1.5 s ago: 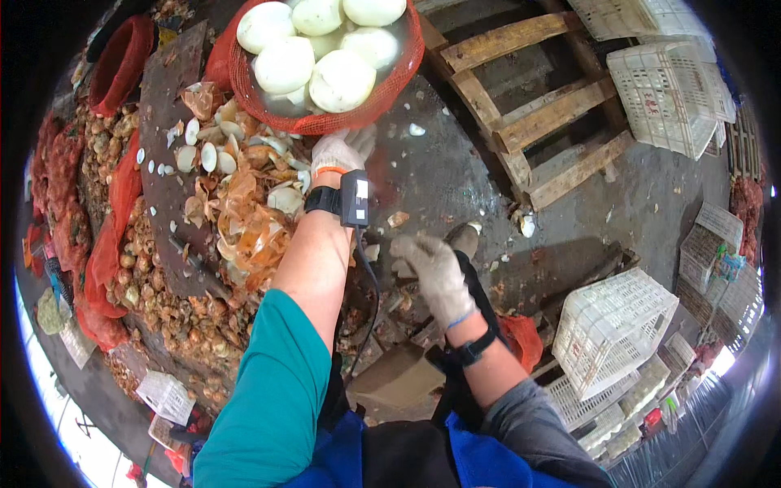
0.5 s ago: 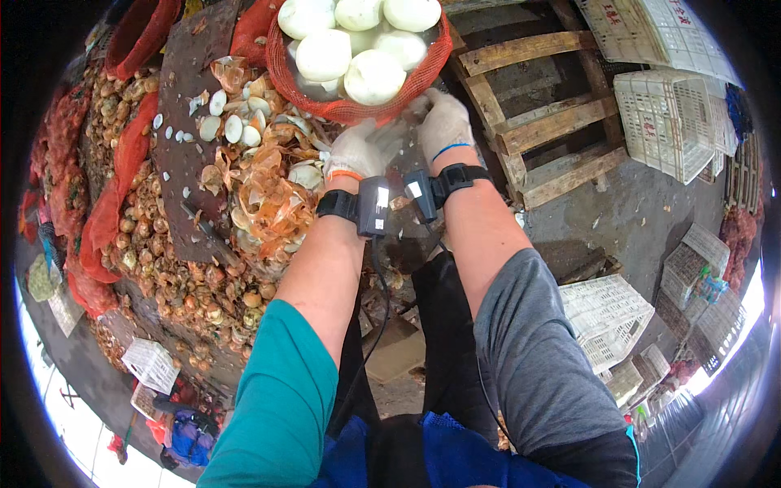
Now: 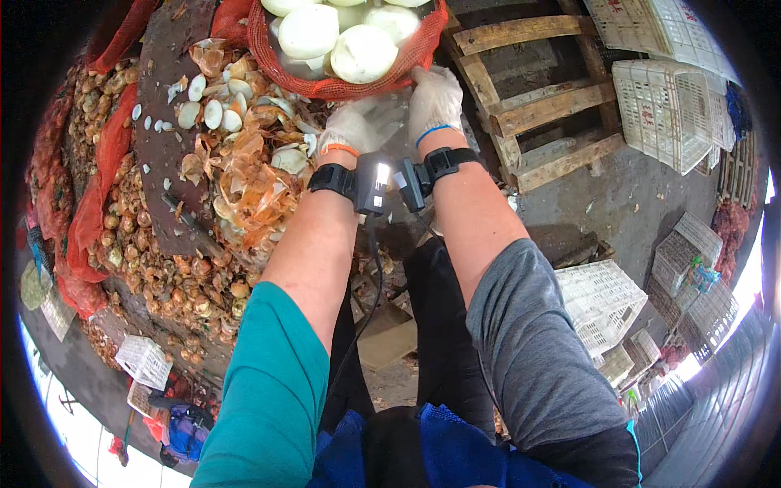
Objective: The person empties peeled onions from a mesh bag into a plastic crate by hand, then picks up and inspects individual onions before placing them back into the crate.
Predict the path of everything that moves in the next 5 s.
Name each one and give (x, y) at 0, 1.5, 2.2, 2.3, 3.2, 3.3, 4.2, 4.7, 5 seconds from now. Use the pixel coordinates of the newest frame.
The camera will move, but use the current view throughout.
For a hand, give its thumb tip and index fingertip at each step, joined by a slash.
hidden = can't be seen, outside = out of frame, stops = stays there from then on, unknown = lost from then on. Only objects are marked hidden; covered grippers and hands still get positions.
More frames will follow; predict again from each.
red mesh bag: (348, 46) (333, 57) (344, 32) (344, 28) (356, 32) (357, 36) (331, 43) stops
white plastic crate: (665, 112) (665, 112) (665, 112) (665, 112) (665, 112) (665, 112) (655, 110) (646, 115) (616, 113)
left hand: (373, 95)/(387, 95) (263, 208)/(283, 197) (346, 116)/(352, 131) (336, 109)/(347, 122) (338, 110)/(357, 111) (346, 116)/(360, 121) (273, 152)/(279, 153) (279, 164)/(285, 158) (300, 142)/(308, 142)
right hand: (417, 66)/(418, 63) (401, 103)/(410, 81) (432, 44)/(430, 36) (423, 18)/(420, 12) (493, 137)/(492, 131) (481, 136)/(478, 131) (652, 121)/(659, 113) (640, 130)/(639, 133) (583, 111)/(583, 115)

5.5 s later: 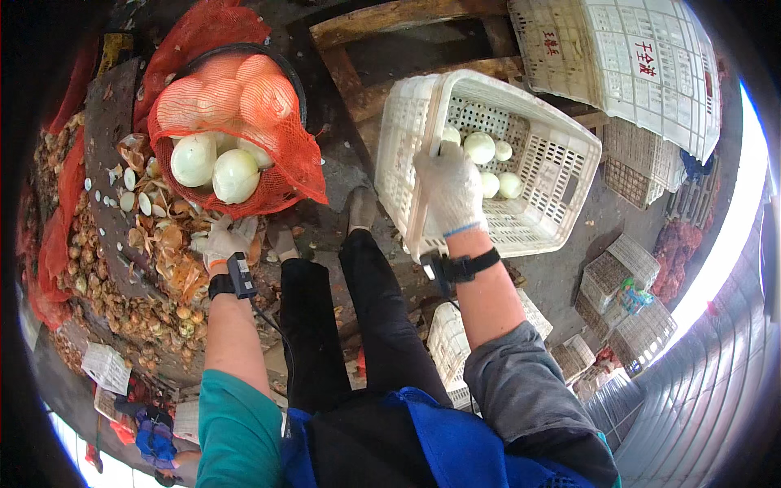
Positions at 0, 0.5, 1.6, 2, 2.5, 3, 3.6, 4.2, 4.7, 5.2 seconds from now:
red mesh bag: (234, 134) (234, 134) (240, 164) (246, 160) (217, 177) (170, 216) (134, 195) (136, 258) (141, 281) (95, 304)
white plastic crate: (488, 165) (450, 89) (479, 95) stops
left hand: (226, 217)/(230, 209) (242, 212)/(241, 205) (179, 161)/(183, 181) (216, 249)/(217, 237) (177, 248)/(191, 270) (134, 286)/(158, 296) (37, 310)/(64, 286) unknown
right hand: (426, 156)/(432, 158) (409, 14)/(409, 1) (306, 218)/(322, 207) (330, 168)/(338, 181) (327, 186)/(331, 198) (199, 242)/(237, 250) (196, 254)/(237, 265) (298, 252)/(304, 230) (428, 255)/(400, 244) (121, 460)/(150, 380)

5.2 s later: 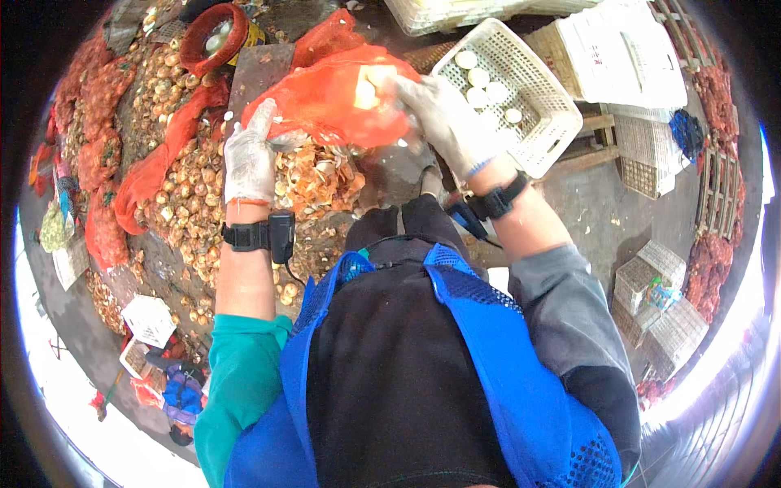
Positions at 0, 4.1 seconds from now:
red mesh bag: (336, 98) (470, 87)
left hand: (270, 101)/(280, 99) (325, 131)/(323, 121)

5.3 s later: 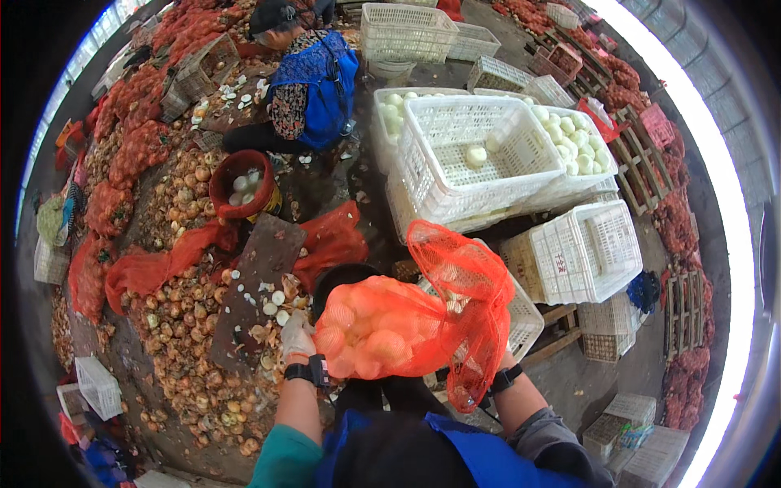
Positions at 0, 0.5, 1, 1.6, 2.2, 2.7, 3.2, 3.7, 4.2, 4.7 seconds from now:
red mesh bag: (415, 320) (400, 321) (448, 324) (514, 315) (562, 331) (630, 329) (586, 278) (533, 236) (383, 258) (413, 295)
left hand: (299, 313)/(306, 324) (304, 308)/(303, 307) (284, 277)/(293, 284) (473, 229)/(470, 240) (563, 277)/(561, 261) (686, 278)/(690, 250) (638, 228)/(641, 200) (543, 221)/(534, 206) (388, 202)/(357, 193) (361, 307)/(354, 313)

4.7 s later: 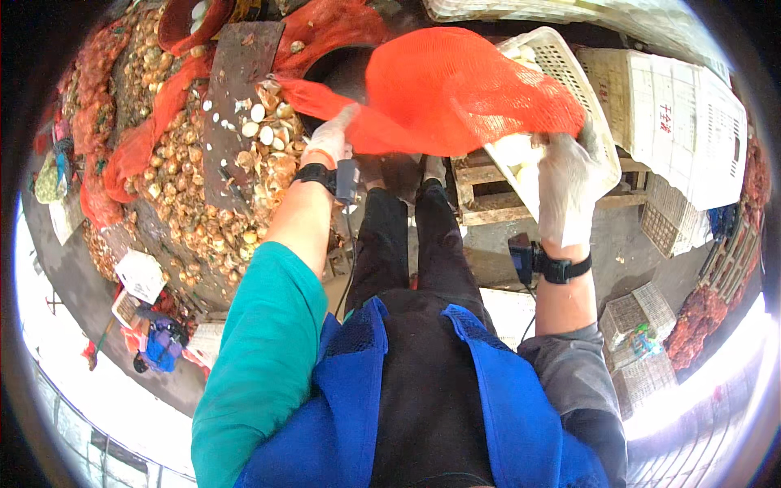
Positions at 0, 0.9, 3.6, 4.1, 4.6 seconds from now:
red mesh bag: (439, 95) (448, 101) (368, 99) (368, 108) (371, 114)
left hand: (363, 110)/(359, 116) (498, 138)/(494, 134) (310, 135)/(295, 127) (325, 116)/(309, 125) (329, 153)/(314, 150)
right hand: (549, 121)/(550, 101) (461, 132)/(461, 111) (433, 117)/(442, 126) (415, 143)/(420, 146) (403, 160)/(405, 154)

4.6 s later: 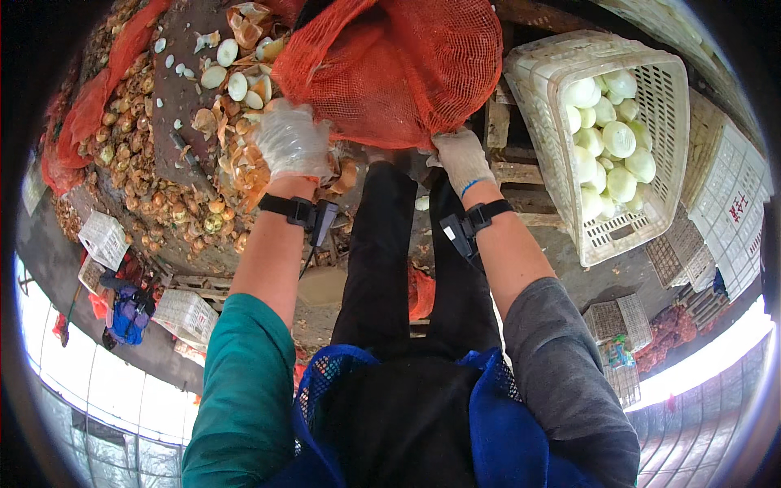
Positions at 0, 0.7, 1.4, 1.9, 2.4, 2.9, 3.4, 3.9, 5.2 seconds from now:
red mesh bag: (390, 71) (386, 57) (399, 50) (389, 47) (453, 27) stops
white plastic crate: (598, 144) (598, 144) (598, 144) (598, 144) (597, 140) (591, 136) (596, 138) (598, 133) (634, 183)
left hand: (323, 125)/(298, 118) (288, 44)/(288, 34) outside outside (528, 36)/(511, 26) (601, 43)/(552, 17) (605, 52)/(557, 26) (591, 54)/(551, 22) (595, 38)/(597, 30)
right hand: (426, 141)/(429, 133) (489, 47)/(492, 39) (489, 36)/(477, 10) (471, 5)/(482, 10) (582, 161)/(587, 151) (612, 85)/(628, 82) (612, 77)/(623, 73) (610, 65)/(621, 57) (617, 256)/(594, 212)

